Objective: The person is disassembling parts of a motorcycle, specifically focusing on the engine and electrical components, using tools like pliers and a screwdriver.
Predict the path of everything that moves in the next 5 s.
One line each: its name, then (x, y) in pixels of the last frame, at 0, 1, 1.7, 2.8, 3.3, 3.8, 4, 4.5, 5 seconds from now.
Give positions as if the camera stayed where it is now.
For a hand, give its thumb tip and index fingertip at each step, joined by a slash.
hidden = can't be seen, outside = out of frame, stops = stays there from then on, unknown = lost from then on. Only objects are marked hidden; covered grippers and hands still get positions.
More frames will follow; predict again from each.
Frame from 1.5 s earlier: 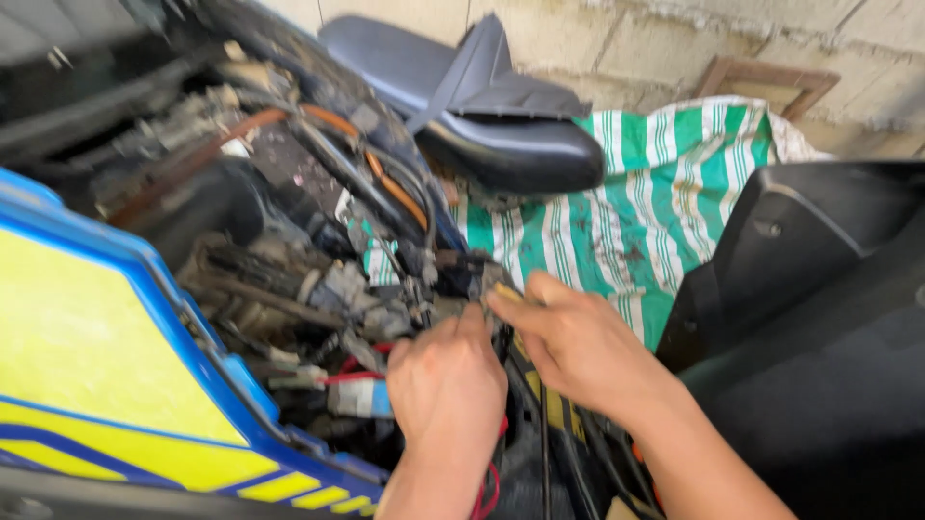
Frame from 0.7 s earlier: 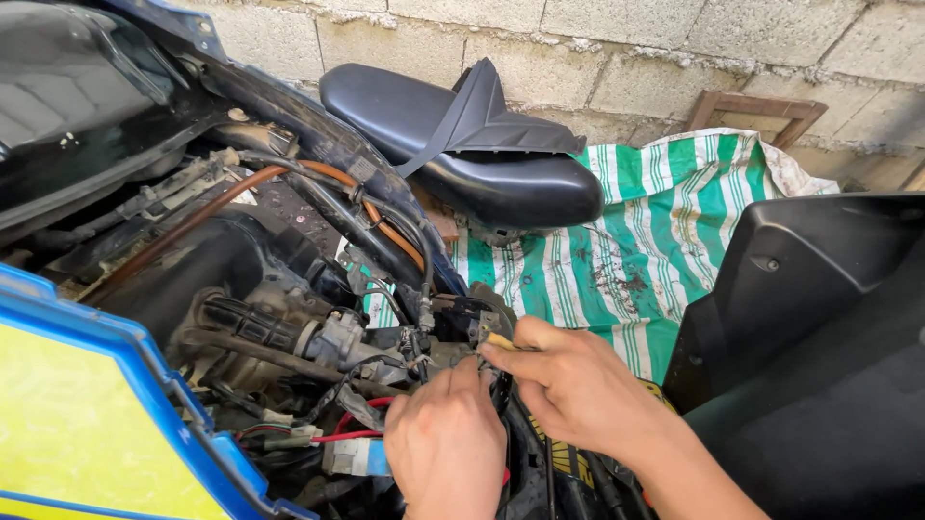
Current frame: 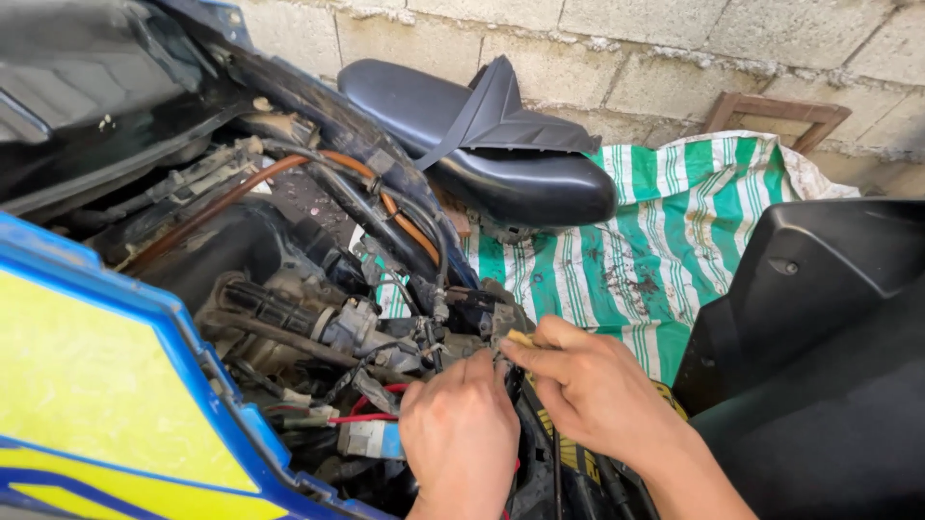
folded piece of sandpaper: (520, 338) (512, 333) (502, 331) (515, 337) (501, 333) (510, 336) (525, 343) (651, 458) outside
taped battery cable with metal terminal: (500, 357) (499, 355) (502, 358) (502, 354) (504, 357) (504, 355) (505, 349) (551, 444) outside
left hand: (499, 366)/(489, 367) (496, 366)/(492, 372) (498, 368)/(492, 374) (499, 366)/(492, 378) (496, 361)/(493, 379) (494, 361)/(494, 380) (501, 368)/(491, 379) (534, 455)/(536, 431) outside
right hand: (541, 367)/(497, 344) (527, 361)/(491, 340) (523, 354)/(484, 338) (540, 361)/(503, 346) (524, 352)/(490, 344) (529, 356)/(501, 348) (544, 365)/(511, 353) (682, 488)/(659, 458) outside

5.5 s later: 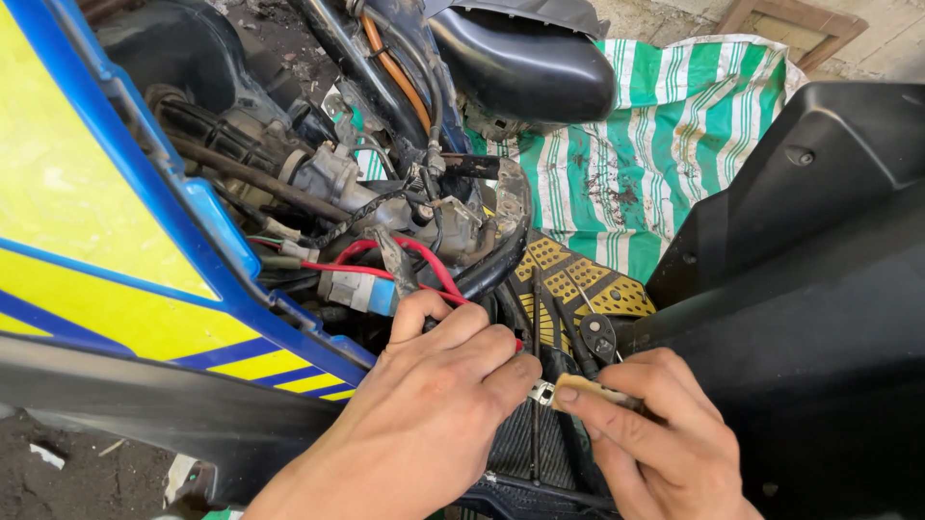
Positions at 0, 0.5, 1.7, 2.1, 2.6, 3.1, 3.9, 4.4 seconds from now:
folded piece of sandpaper: (585, 390) (581, 387) (561, 413) (568, 395) (605, 374) (607, 363) (596, 356) (594, 345)
taped battery cable with metal terminal: (539, 391) (535, 395) (491, 384) (520, 392) (549, 364) (552, 353) (548, 342) (545, 345)
left hand: (499, 385)/(501, 403) (496, 386)/(500, 406) (527, 394)/(487, 389) (530, 419)/(515, 395) (535, 384)/(540, 350) (507, 351)/(526, 328) (509, 351)/(525, 333) (511, 357)/(516, 365)
right hand: (589, 407)/(562, 393) (581, 400)/(556, 386) (591, 435)/(567, 413) (575, 392)/(575, 394) (590, 377)/(595, 373) (587, 364)/(588, 358) (572, 363)/(586, 360) (568, 348)/(586, 352)

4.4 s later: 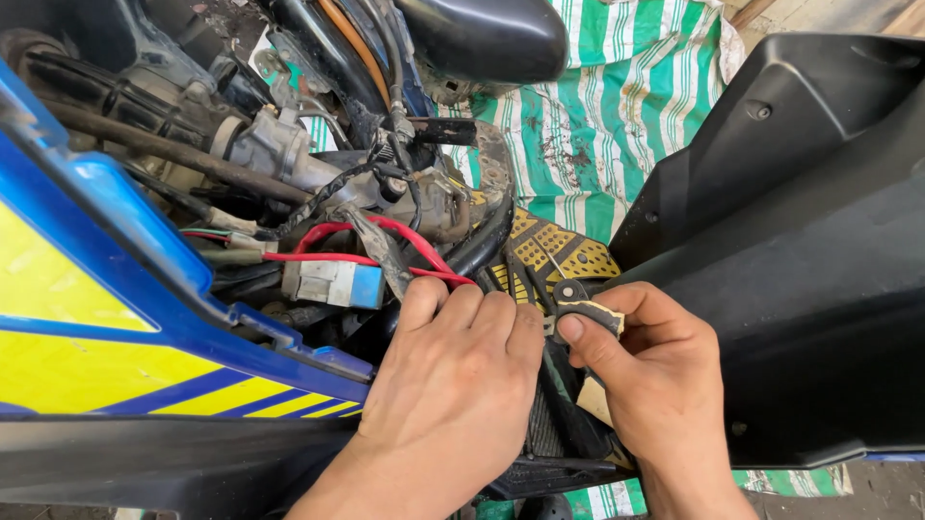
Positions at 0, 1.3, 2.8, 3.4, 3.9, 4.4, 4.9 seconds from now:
folded piece of sandpaper: (591, 318) (581, 334) (575, 344) (574, 334) (570, 341) (571, 332) (609, 325)
right hand: (565, 323)/(583, 326) (555, 336)/(574, 350) (564, 353)/(585, 368) (564, 341)/(585, 359) (554, 344)/(565, 358) (553, 335)/(568, 355) (594, 329)/(599, 338)

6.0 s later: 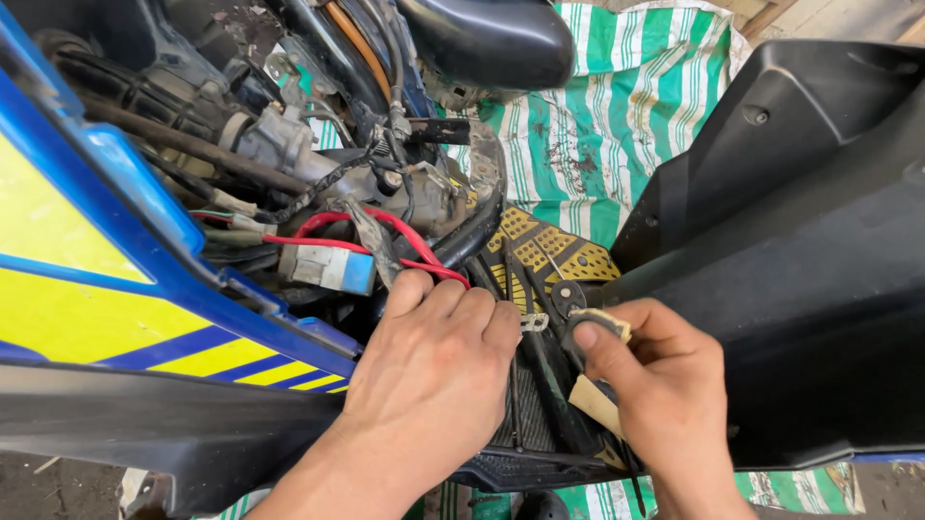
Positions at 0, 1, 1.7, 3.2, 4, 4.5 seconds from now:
folded piece of sandpaper: (597, 326) (574, 344) (608, 339) (569, 347) (567, 337) (625, 333)
taped battery cable with metal terminal: (532, 322) (540, 337) (542, 344) (530, 346) (530, 351) (543, 346)
left hand: (487, 342)/(492, 343) (523, 342)/(500, 377) (522, 344)/(497, 372) (521, 349)/(490, 379) (522, 354)/(495, 378) (521, 345)/(494, 373)
right hand: (584, 328)/(592, 338) (554, 349)/(567, 365) (599, 341)/(607, 354) (548, 348)/(579, 376) (548, 337)/(575, 370) (611, 330)/(629, 364)

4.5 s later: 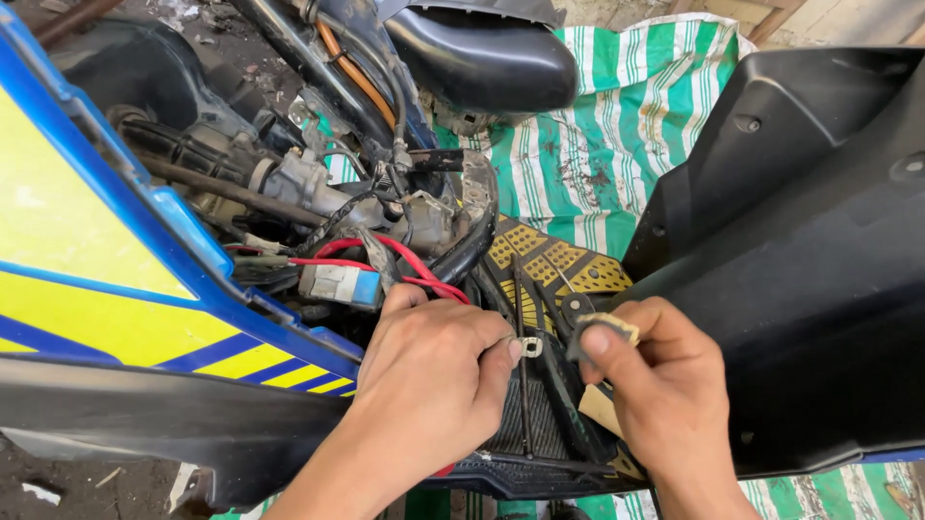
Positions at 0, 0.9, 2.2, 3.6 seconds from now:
folded piece of sandpaper: (604, 331) (549, 350) (582, 351) (560, 371)
taped battery cable with metal terminal: (529, 347) (522, 344) (531, 341) (520, 370)
right hand: (591, 329)/(609, 360) (532, 351)/(562, 380) (562, 358)/(568, 344) (537, 382)/(529, 368)

